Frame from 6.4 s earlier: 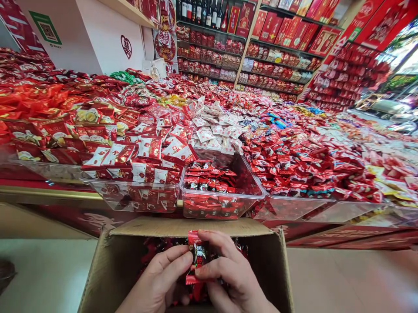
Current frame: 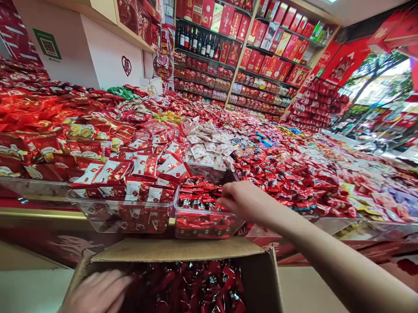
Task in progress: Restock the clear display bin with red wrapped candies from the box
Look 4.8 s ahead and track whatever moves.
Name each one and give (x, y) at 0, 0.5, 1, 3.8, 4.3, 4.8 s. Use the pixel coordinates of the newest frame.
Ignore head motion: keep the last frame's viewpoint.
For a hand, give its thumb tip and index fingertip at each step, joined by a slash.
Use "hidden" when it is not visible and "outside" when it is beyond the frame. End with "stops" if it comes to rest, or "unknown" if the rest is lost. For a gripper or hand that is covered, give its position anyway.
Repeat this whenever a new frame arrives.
right hand: (223, 201)/(228, 207) (185, 306)/(184, 291) outside (222, 194)/(220, 196) (225, 203)/(221, 205) outside/(180, 297)

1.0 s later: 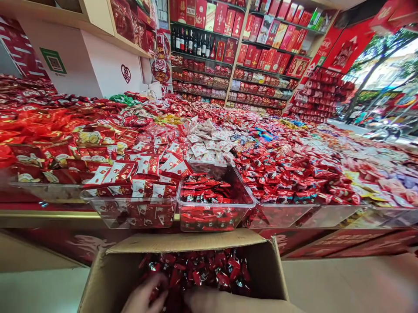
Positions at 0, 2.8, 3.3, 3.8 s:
right hand: outside/(187, 306) (223, 189)/(221, 191) (226, 198)/(223, 199) outside/(185, 280)

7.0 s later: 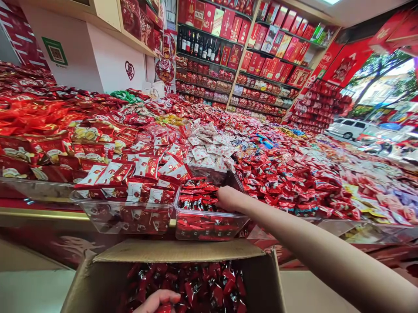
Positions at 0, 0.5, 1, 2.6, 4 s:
red and black wrapped candy: hidden hidden (181, 273) (203, 250) (193, 188)
right hand: (217, 204)/(219, 203) (188, 283)/(190, 284) (187, 298)/(193, 278) (209, 259)/(217, 247) (201, 190)/(193, 186)

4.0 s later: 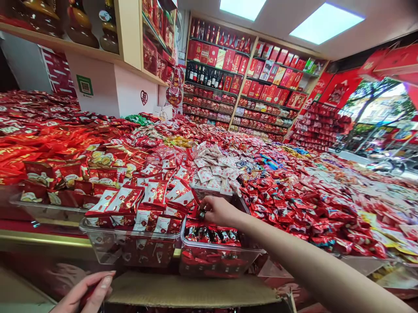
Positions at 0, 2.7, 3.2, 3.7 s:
red and black wrapped candy: hidden outside (222, 210) hidden
right hand: (210, 216)/(201, 211) outside (218, 204)/(221, 205) (196, 211)/(201, 206)

